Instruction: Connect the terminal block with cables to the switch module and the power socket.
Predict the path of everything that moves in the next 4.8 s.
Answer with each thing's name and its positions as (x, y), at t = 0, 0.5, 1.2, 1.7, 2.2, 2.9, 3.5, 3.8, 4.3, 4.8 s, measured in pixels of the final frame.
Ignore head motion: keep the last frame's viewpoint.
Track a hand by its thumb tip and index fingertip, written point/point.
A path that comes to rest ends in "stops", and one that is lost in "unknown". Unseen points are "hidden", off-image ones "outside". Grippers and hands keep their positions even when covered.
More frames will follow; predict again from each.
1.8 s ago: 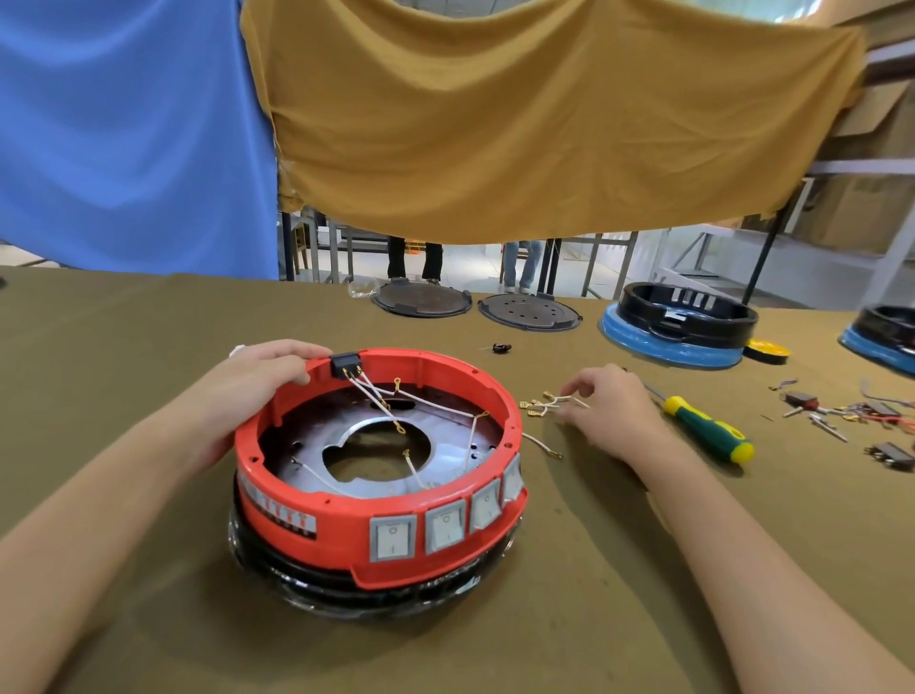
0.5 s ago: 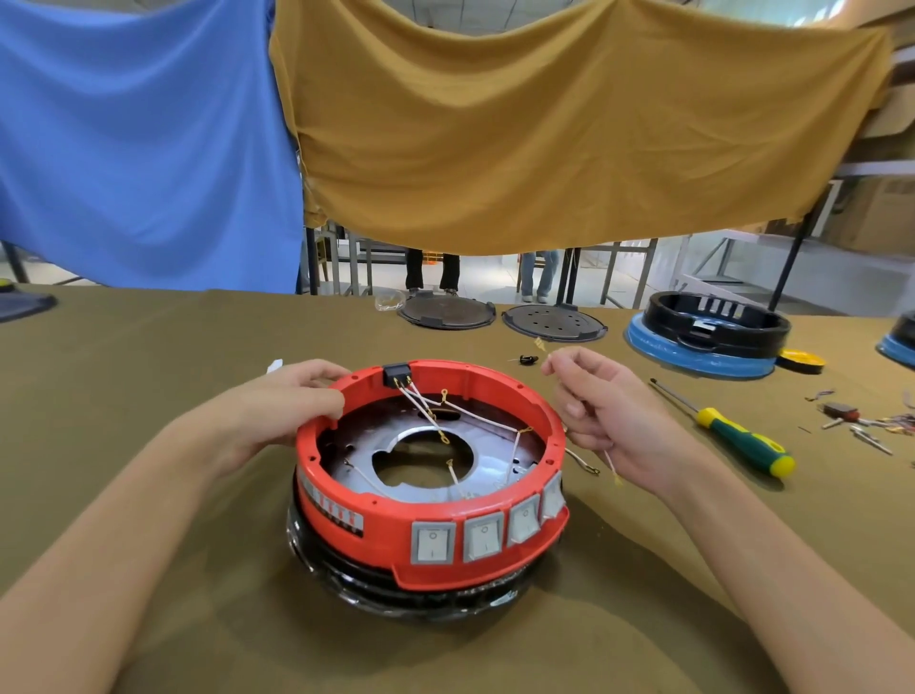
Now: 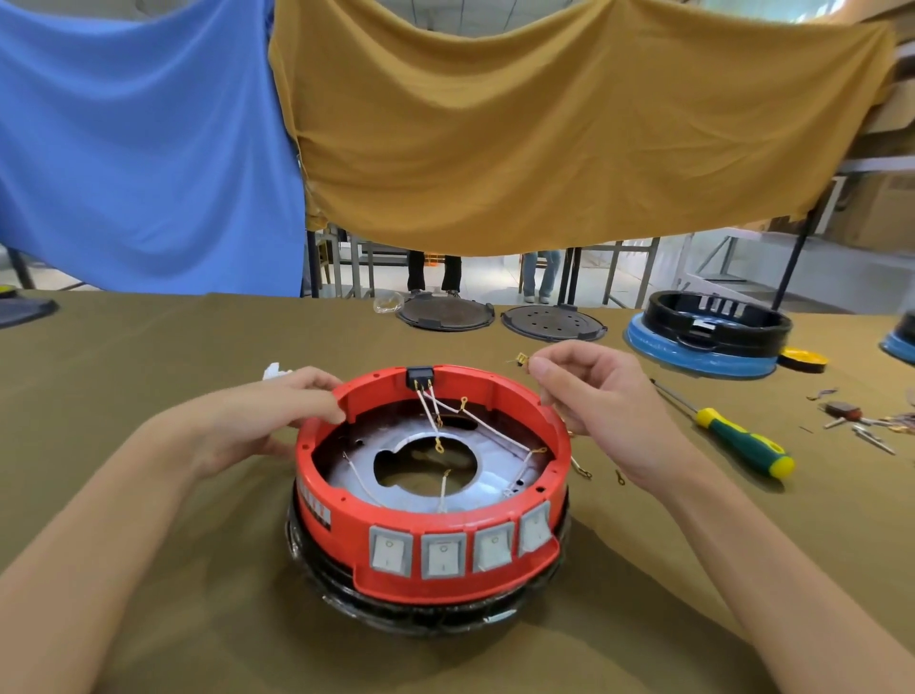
round red appliance housing with switches and black base: (430, 489) (447, 505) (469, 527) (468, 539) (472, 554) (460, 560) (454, 568) stops
long white wire with brass terminals: (560, 409) (520, 382) (529, 382) (564, 366) (549, 377) (600, 409) (510, 401) (490, 407) (427, 385) (421, 383)
left hand: (349, 420)/(362, 404) (377, 386)/(381, 373) (375, 344)/(370, 348) (390, 389)/(397, 375) (374, 426)/(399, 411) (391, 421)/(419, 407) (389, 428)/(424, 399) (399, 400)/(420, 391) (435, 387)/(439, 392) (423, 393)/(434, 400)
right hand: (532, 365)/(522, 372) (520, 383)/(521, 396) (532, 380)/(533, 398) (568, 368)/(562, 381) (549, 381)/(549, 397) (565, 330)/(559, 338) (539, 355)/(533, 360) (514, 352)/(513, 358) (456, 340)/(455, 345) (475, 338)/(465, 332)

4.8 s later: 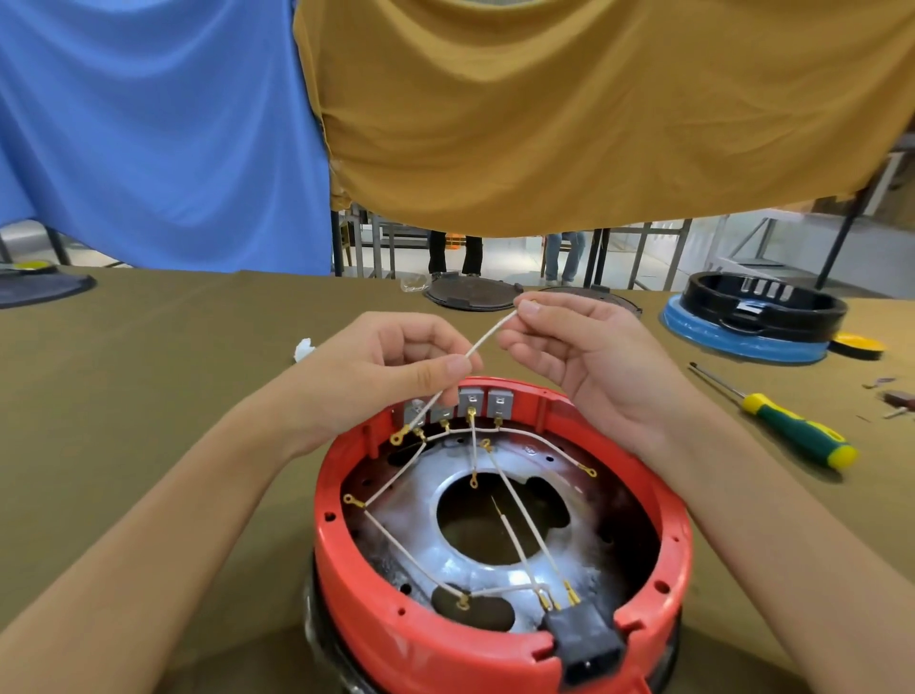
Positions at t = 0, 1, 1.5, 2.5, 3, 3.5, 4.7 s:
round red appliance housing with switches and black base: (500, 541) (500, 541) (500, 541) (506, 571) (504, 584) stops
long white wire with brass terminals: (465, 356) (488, 369) (504, 399) (571, 493) (573, 496) (545, 507) (516, 515)
left hand: (469, 367)/(478, 374) (477, 391)/(493, 391) (455, 343)/(461, 378) (457, 392)/(443, 408) (446, 437)/(472, 395) stops
right hand: (522, 311)/(510, 304) (530, 311)/(528, 302) (525, 323)/(526, 310) (483, 436)/(477, 433) (487, 441)/(487, 437) (484, 453)/(492, 424) (471, 446)/(493, 413)

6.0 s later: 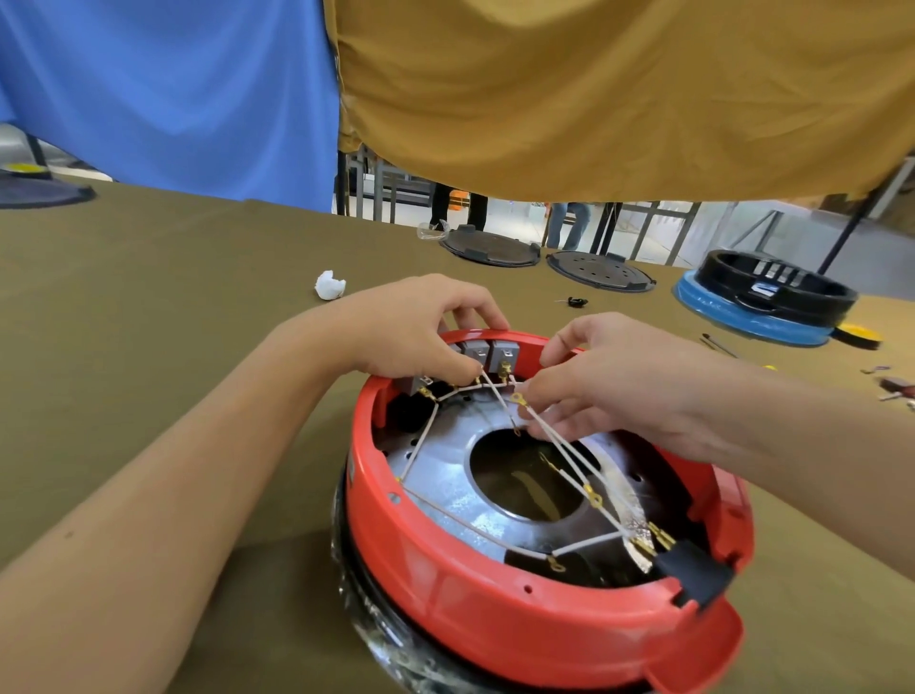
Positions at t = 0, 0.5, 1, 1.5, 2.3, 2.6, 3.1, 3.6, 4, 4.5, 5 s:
left hand: (483, 367)/(513, 333) (483, 369)/(508, 330) (483, 369)/(500, 334) (466, 359)/(483, 356) (462, 356)/(480, 355) (463, 355)/(480, 354) (464, 356)/(481, 353) (465, 366)/(479, 349) (467, 362)/(478, 354) (477, 360)/(455, 361) (478, 365)/(470, 362)
right hand: (517, 400)/(533, 369) (535, 352)/(541, 335) (489, 356)/(466, 321) (475, 368)/(495, 374) (460, 370)/(527, 382) (475, 372)/(532, 384) (463, 367)/(527, 392) (479, 338)/(477, 314) (481, 363)/(464, 329) (481, 365)/(473, 337) (491, 357)/(473, 341)

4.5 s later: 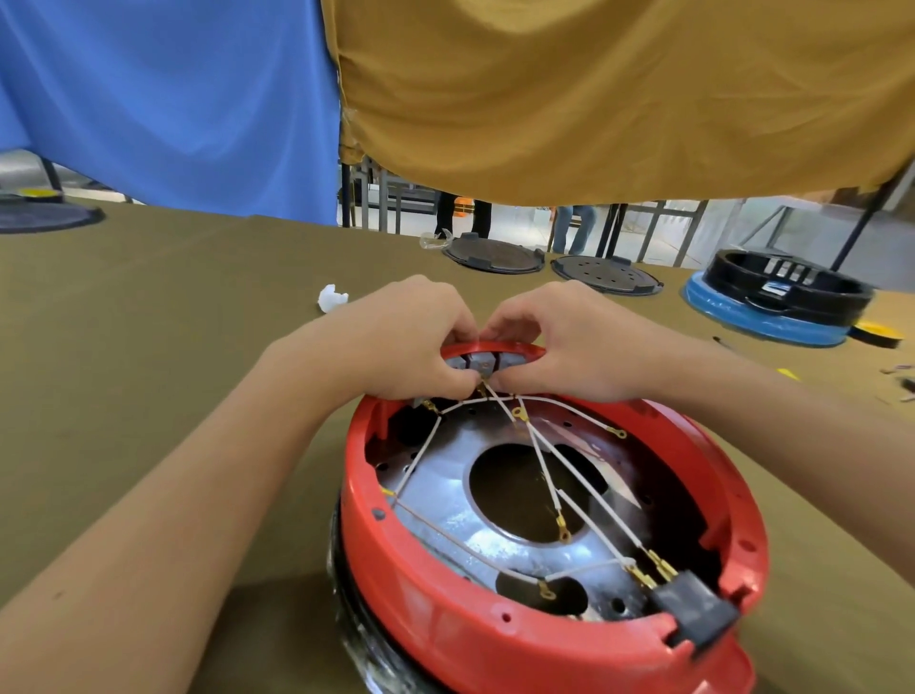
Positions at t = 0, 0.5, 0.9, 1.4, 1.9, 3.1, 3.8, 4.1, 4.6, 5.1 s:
round red appliance housing with switches and black base: (550, 522) (544, 521) (539, 513) (485, 456) (494, 456) (535, 478) stops
long white wire with brass terminals: (542, 461) (536, 458) (520, 447) stops
short curved white wire with brass terminals: hidden hidden hidden (635, 397) hidden (507, 296) (515, 273) (517, 277) (494, 274) (506, 277)
left hand: (478, 373)/(457, 374) (479, 379)/(471, 375) (449, 381)/(471, 357) (426, 329)/(451, 318) (432, 325)/(456, 312) (473, 264)/(476, 258) (500, 283)/(500, 267) (505, 284)/(504, 263) (486, 256)/(488, 257) (484, 278)/(492, 276)
right hand: (483, 378)/(474, 349) (493, 370)/(474, 354) (550, 348)/(529, 348) (679, 319)/(670, 333) (620, 384)/(619, 375) (506, 291)/(499, 278) (530, 270)/(528, 262) (536, 271)/(528, 266) (517, 278)/(496, 271) (516, 278)/(513, 273)

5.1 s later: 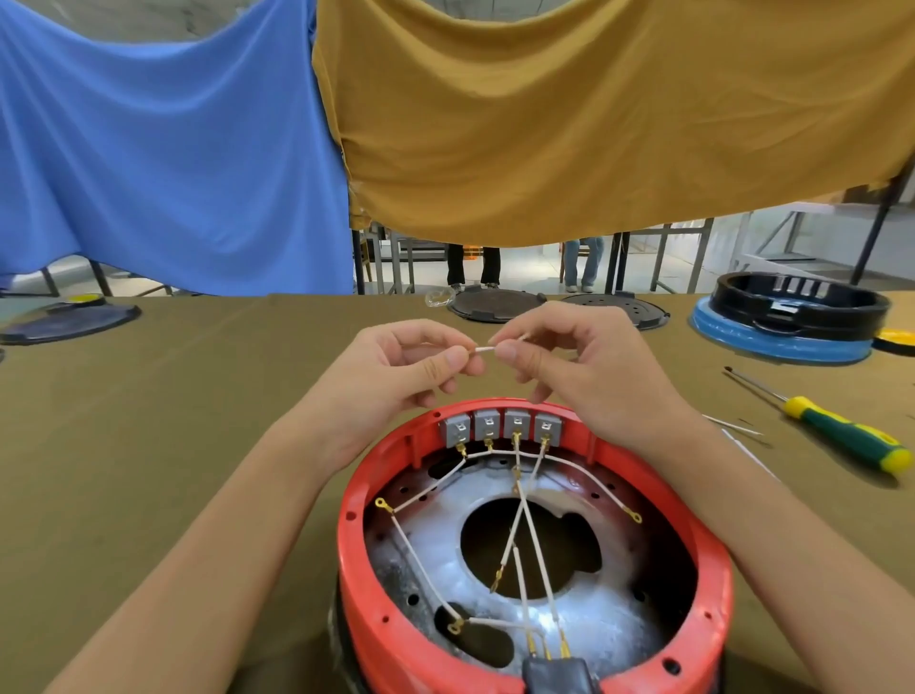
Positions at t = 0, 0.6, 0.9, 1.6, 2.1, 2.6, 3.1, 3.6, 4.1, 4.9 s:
round red appliance housing with switches and black base: (532, 555) (532, 555) (535, 568) (541, 576) (544, 573) stops
short curved white wire with brass terminals: (492, 348) (500, 381) (517, 402) (498, 440) (496, 433) (498, 453) (491, 451) (489, 451) (490, 449) (510, 451)
left hand: (466, 357)/(475, 351) (468, 392)/(472, 368) (461, 428)/(473, 396) (459, 454)/(474, 402) (460, 453)/(473, 401) (463, 453)/(476, 401) (463, 454)/(474, 401) (463, 455)/(474, 401) (466, 447)/(475, 403) (467, 442)/(475, 405)
right hand: (498, 351)/(493, 348) (485, 386)/(484, 388) (484, 416)/(484, 419) (478, 445)/(478, 449) (485, 441)/(482, 448) (475, 453)/(477, 452) (487, 451)/(484, 458) (495, 446)/(497, 462) (486, 445)/(490, 463) (522, 419)/(500, 415)

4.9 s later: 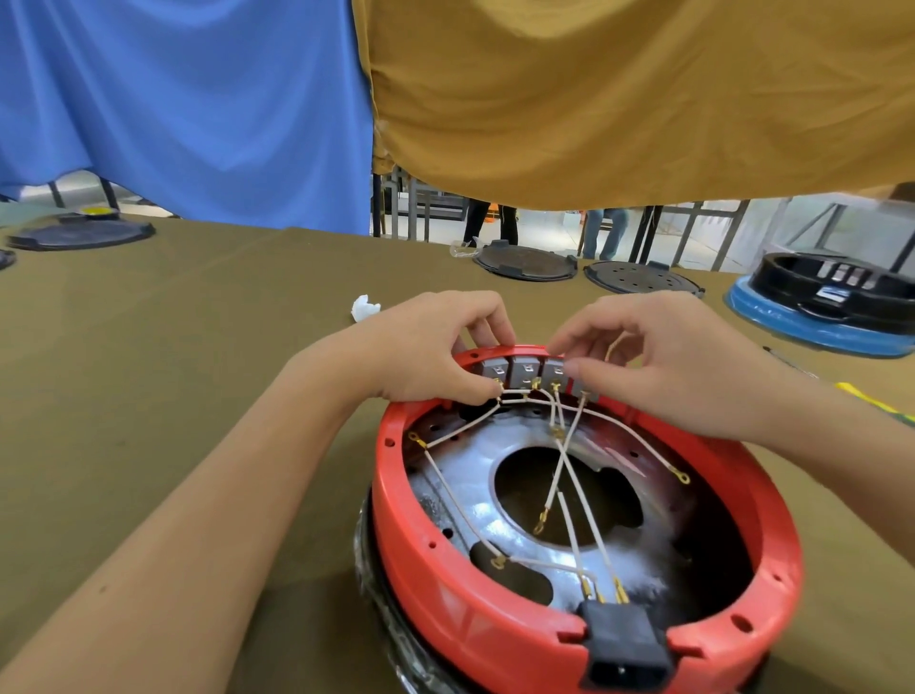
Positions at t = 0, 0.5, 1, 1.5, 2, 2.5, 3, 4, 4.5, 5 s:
left hand: (503, 387)/(515, 350) (506, 392)/(525, 345) (515, 395)/(526, 396) (511, 400)/(520, 397) (508, 401)/(521, 397) (523, 400)/(518, 399) (520, 398)/(517, 398) (513, 392)/(521, 392) (514, 395)/(515, 392) (513, 397)/(510, 393)
right hand: (568, 368)/(546, 360) (542, 371)/(545, 377) (510, 398)/(535, 400) (516, 395)/(539, 398) (526, 397)/(536, 394) (524, 391)/(522, 402) (519, 377)/(526, 393) (531, 364)/(552, 397) (528, 389)/(557, 383) (531, 388)/(562, 378)

